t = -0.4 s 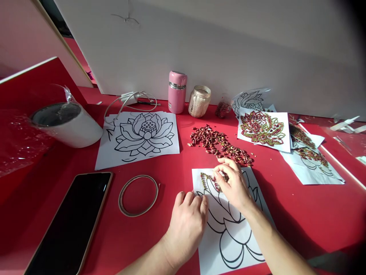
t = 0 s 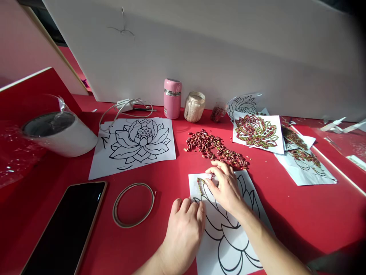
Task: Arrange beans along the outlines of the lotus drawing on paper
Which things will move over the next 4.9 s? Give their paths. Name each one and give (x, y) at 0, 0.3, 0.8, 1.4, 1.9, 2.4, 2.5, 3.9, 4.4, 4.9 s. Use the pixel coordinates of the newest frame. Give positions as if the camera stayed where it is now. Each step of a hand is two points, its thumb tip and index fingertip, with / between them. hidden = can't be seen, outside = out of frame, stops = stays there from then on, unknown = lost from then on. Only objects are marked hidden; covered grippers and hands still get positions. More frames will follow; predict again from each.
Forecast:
small bean: hidden hidden hidden (212, 177) (207, 185) (212, 177) (211, 178) (208, 181) (208, 180) (207, 184)
right hand: (208, 179)/(207, 174) (215, 168)/(213, 166) (218, 146)/(218, 151) (214, 179)/(213, 181) (211, 185)/(210, 187) (215, 180)/(213, 179) (214, 180)/(212, 179) (212, 180)/(211, 178) (212, 180)/(211, 178) (211, 184)/(210, 185)

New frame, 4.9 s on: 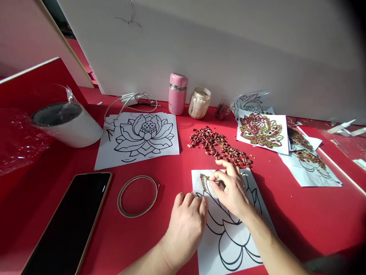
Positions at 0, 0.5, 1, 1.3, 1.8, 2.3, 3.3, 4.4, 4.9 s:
small bean: hidden hidden hidden hidden (222, 144) (217, 177) (210, 181) hidden hidden
small bean: hidden hidden hidden hidden hidden hidden hidden (222, 145) (226, 153)
right hand: (214, 180)/(213, 182) (213, 181)/(212, 183) (215, 178)/(214, 179) (227, 149)/(225, 148) (224, 142)/(222, 146) (221, 179)/(218, 181) (213, 182)/(215, 178) (225, 146)/(225, 149) (228, 155)/(227, 158)

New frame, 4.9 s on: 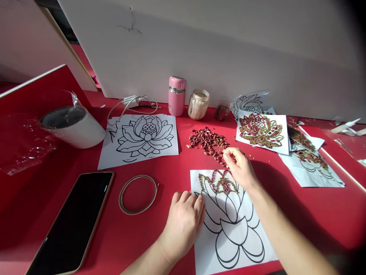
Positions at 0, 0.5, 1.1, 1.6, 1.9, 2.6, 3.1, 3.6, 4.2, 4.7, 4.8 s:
small bean: (224, 154) (211, 185) (215, 181) hidden hidden hidden hidden hidden hidden hidden hidden
small bean: hidden hidden hidden hidden hidden (225, 142) (207, 180) (204, 181) (203, 176) (203, 174) hidden
right hand: (225, 155)/(225, 159) (214, 187)/(215, 189) (217, 183)/(217, 178) (219, 177)/(217, 169) (230, 149)/(228, 149) (226, 142)/(225, 145) (211, 182)/(210, 182) (207, 182)/(208, 183) (207, 177)/(206, 174) (209, 173)/(206, 171) (218, 163)/(215, 161)

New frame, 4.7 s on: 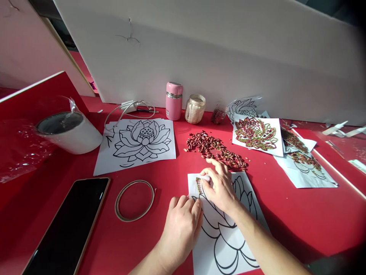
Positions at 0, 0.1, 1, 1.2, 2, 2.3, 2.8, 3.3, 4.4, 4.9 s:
small bean: hidden hidden (225, 143) (215, 162) (202, 187) (206, 181) (200, 183) (204, 185) hidden hidden
right hand: (206, 177)/(204, 174) (215, 166)/(213, 164) (225, 144)/(224, 146) (219, 163)/(217, 166) (206, 186)/(207, 188) (210, 182)/(209, 181) (204, 184)/(203, 182) (207, 186)/(207, 182) (218, 146)/(216, 149) (223, 146)/(221, 148)

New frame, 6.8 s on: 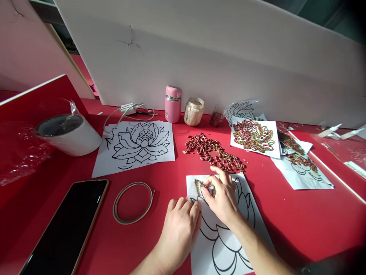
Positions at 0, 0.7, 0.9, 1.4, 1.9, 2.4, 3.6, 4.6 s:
small bean: hidden hidden hidden hidden hidden (221, 145) (202, 189) (202, 187)
right hand: (205, 187)/(206, 186) (219, 151)/(217, 150) (215, 147)/(213, 148) (219, 145)/(217, 148) (215, 146)/(214, 149) (222, 146)/(222, 148) (205, 188)/(207, 189) (204, 189)/(205, 187)

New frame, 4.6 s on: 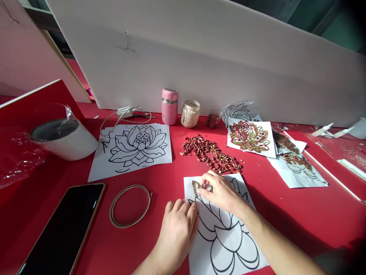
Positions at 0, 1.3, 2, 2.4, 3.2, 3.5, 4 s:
small bean: hidden hidden hidden (220, 142) (205, 189) (203, 192) (200, 198)
right hand: (201, 191)/(203, 188) (202, 190)/(203, 191) (212, 149)/(212, 152) (220, 142)/(219, 146) (208, 191)/(206, 192) (207, 195)/(205, 196) (205, 198)/(203, 200)

